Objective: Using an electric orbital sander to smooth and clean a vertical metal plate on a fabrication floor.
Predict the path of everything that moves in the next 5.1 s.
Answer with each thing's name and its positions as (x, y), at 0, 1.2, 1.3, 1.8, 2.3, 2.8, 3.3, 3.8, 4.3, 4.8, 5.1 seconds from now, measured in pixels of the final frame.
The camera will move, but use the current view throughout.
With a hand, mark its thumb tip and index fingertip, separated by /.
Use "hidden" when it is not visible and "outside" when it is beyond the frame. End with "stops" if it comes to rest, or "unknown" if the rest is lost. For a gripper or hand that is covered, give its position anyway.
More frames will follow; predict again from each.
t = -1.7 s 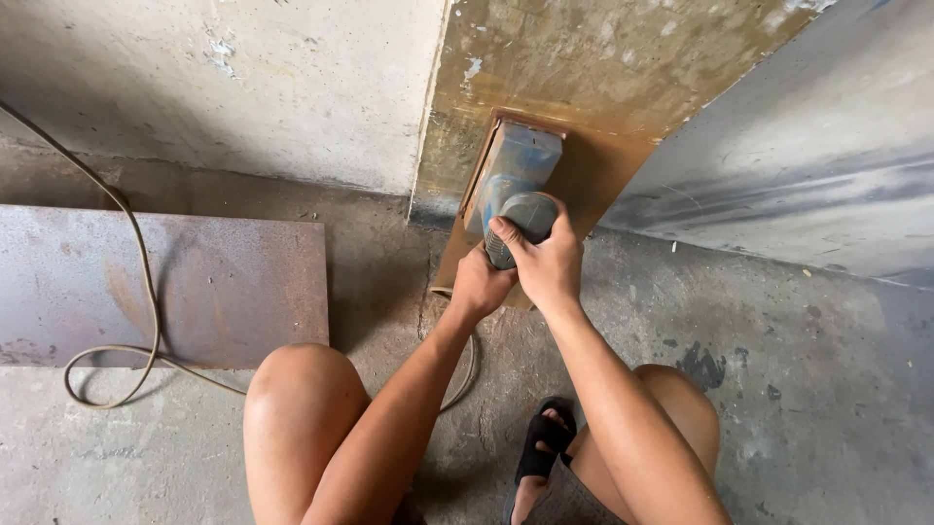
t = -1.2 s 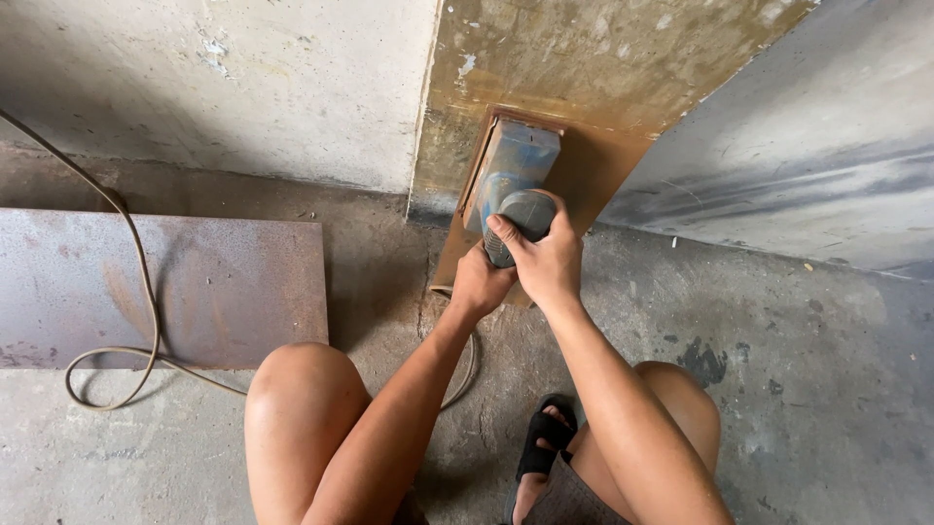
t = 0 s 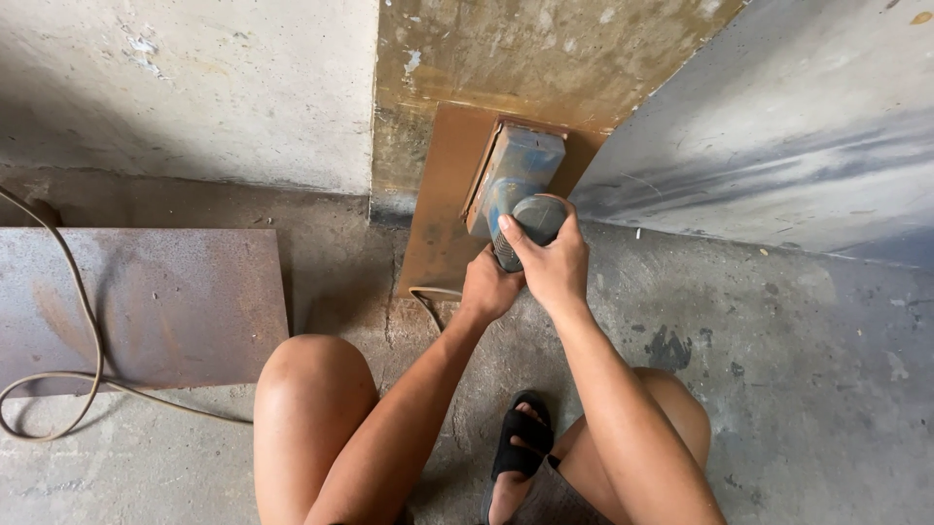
blue-grey electric orbital sander: (518, 191) (481, 194) (485, 193) (507, 191) (501, 192) (469, 200) (496, 196) (477, 212) (464, 209) (462, 201) (464, 211)
left hand: (532, 272)/(513, 255) (494, 272)/(482, 265) (502, 270)/(490, 263) (516, 268)/(502, 258) (513, 268)/(503, 265) (493, 270)/(479, 263) (508, 268)/(492, 262) (487, 284)/(476, 278) (482, 278)/(468, 271) (471, 286)/(458, 280) (472, 294)/(460, 290)
right hand: (500, 218)/(539, 202) (458, 223)/(500, 202) (465, 222)/(506, 201) (490, 218)/(531, 201) (477, 223)/(522, 199) (447, 228)/(492, 207) (473, 224)/(518, 204) (454, 241)/(497, 221) (437, 238)/(482, 214) (434, 229)/(478, 208) (436, 241)/(479, 220)

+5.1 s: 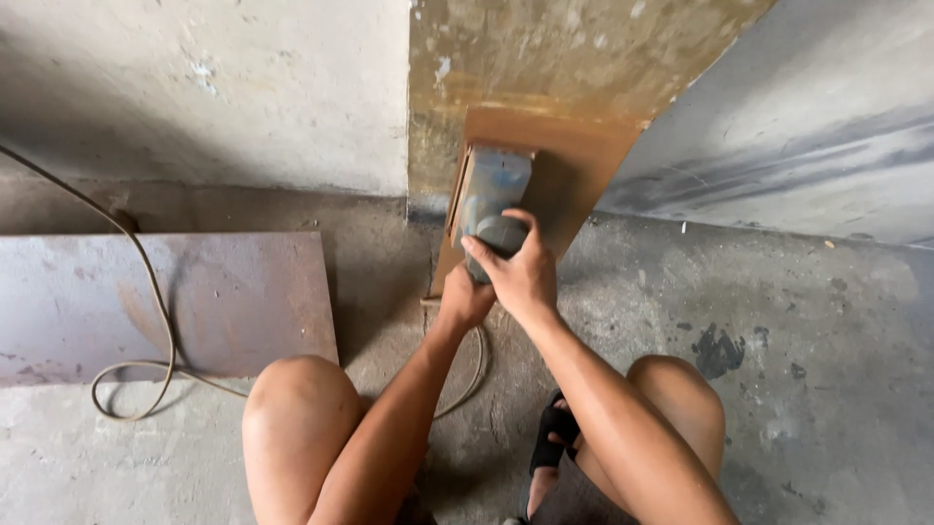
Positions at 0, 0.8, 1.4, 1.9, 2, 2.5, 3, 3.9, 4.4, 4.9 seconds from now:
blue-grey electric orbital sander: (492, 209) (488, 220) (486, 225) (493, 221) (494, 220) (496, 216) (518, 194) (517, 207) (506, 207) (506, 194)
left hand: (502, 291)/(491, 287) (500, 290)/(491, 289) (501, 294)/(492, 292) (508, 296)/(497, 293) (509, 295)/(499, 291) (507, 290)/(496, 286) (527, 276)/(512, 266) (524, 285)/(509, 276) (516, 284)/(501, 275) (513, 276)/(501, 268)
right hand: (463, 239)/(506, 217) (462, 245)/(503, 222) (460, 249)/(500, 229) (468, 245)/(507, 227) (469, 243)/(509, 226) (472, 240)/(511, 222) (493, 221)/(534, 205) (492, 235)/(530, 218) (480, 233)/(521, 215) (481, 223)/(526, 203)

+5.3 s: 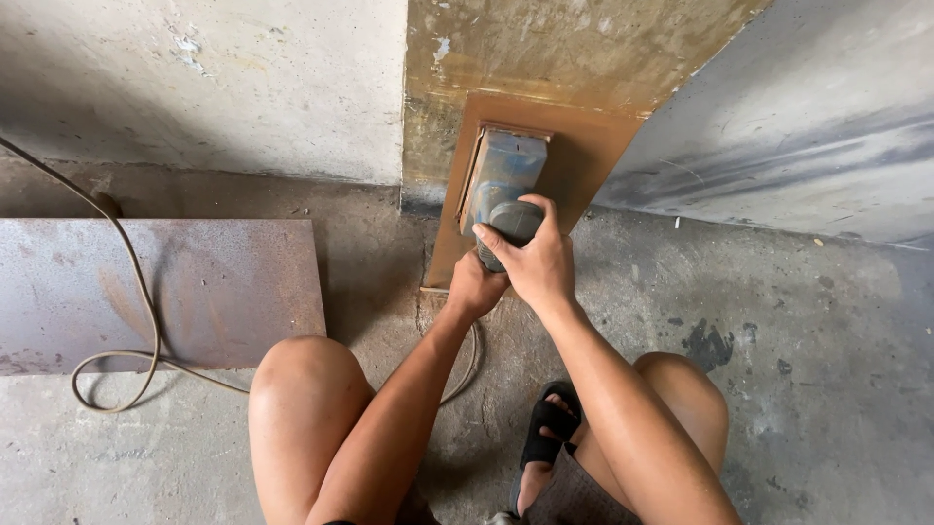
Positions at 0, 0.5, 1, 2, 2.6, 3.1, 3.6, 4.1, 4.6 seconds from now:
blue-grey electric orbital sander: (506, 194) (502, 202) (499, 204) (492, 210) (490, 210) (491, 210) (488, 211) stops
left hand: (514, 275)/(502, 268) (513, 279)/(500, 270) (509, 279)/(495, 269) (504, 283)/(489, 272) (503, 284)/(488, 274) (498, 284)/(486, 275) stops
right hand: (479, 224)/(523, 199) (476, 233)/(522, 208) (468, 236)/(516, 210) (461, 243)/(508, 213) (458, 244)/(506, 215) (458, 244)/(506, 215) (459, 244)/(505, 215) (456, 248)/(504, 219) (454, 250)/(501, 222)

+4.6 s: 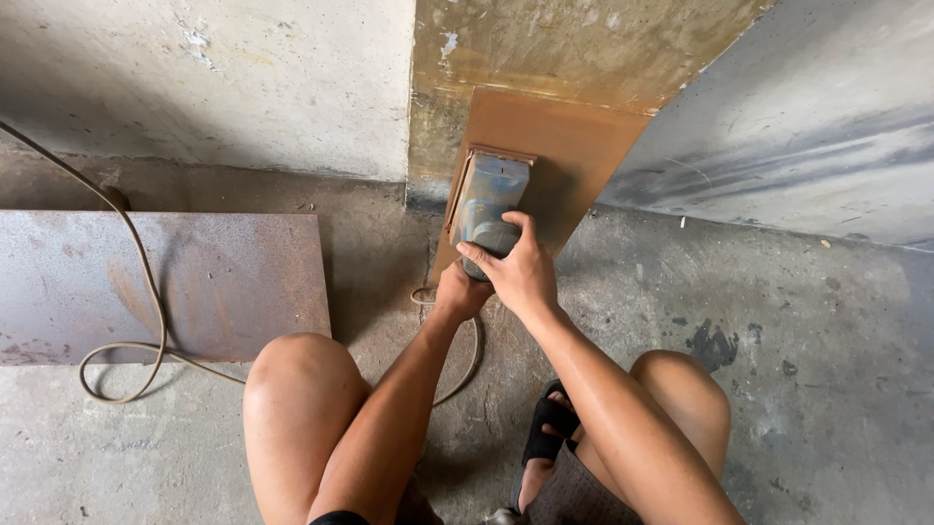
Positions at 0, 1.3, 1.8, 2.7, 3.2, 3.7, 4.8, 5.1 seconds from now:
blue-grey electric orbital sander: (490, 211) (492, 209) (498, 202) (504, 201) (509, 199) (513, 199) (522, 199) (529, 198)
left hand: (499, 282)/(486, 274) (502, 281)/(489, 271) (505, 279)/(492, 267) (510, 277)/(497, 266) (513, 278)/(501, 265) (517, 278)/(504, 266) (530, 278)/(517, 265) (536, 282)/(521, 266)
right hand: (459, 242)/(506, 216) (462, 242)/(510, 213) (467, 236)/(516, 206) (472, 235)/(523, 206) (478, 232)/(527, 203) (483, 232)/(532, 203) (495, 233)/(544, 204) (501, 231)/(551, 203)

